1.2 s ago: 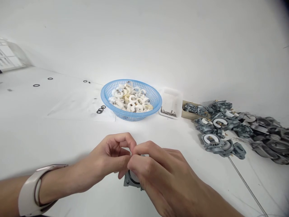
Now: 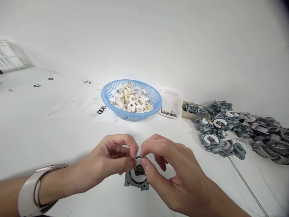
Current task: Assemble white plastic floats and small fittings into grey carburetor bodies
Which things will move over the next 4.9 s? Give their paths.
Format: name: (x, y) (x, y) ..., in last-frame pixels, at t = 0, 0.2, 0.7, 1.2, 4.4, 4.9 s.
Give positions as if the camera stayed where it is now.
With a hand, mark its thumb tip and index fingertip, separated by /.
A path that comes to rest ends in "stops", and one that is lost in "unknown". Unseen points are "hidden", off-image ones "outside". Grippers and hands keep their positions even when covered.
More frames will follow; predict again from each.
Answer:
left hand: (138, 162)/(130, 162) (137, 161)/(131, 162) (139, 162)/(133, 163) (140, 162)/(133, 162) outside/(140, 196) outside/(146, 200)
right hand: (151, 159)/(142, 162) (150, 159)/(141, 163) (148, 166)/(138, 171) (148, 168)/(137, 171) unknown

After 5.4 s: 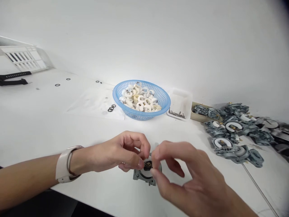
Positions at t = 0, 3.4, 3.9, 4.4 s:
grey carburetor body with white float: (147, 169) (149, 162) stops
right hand: (161, 167)/(155, 168) (91, 187)/(80, 172) (91, 185)/(78, 167) (139, 137)/(127, 117)

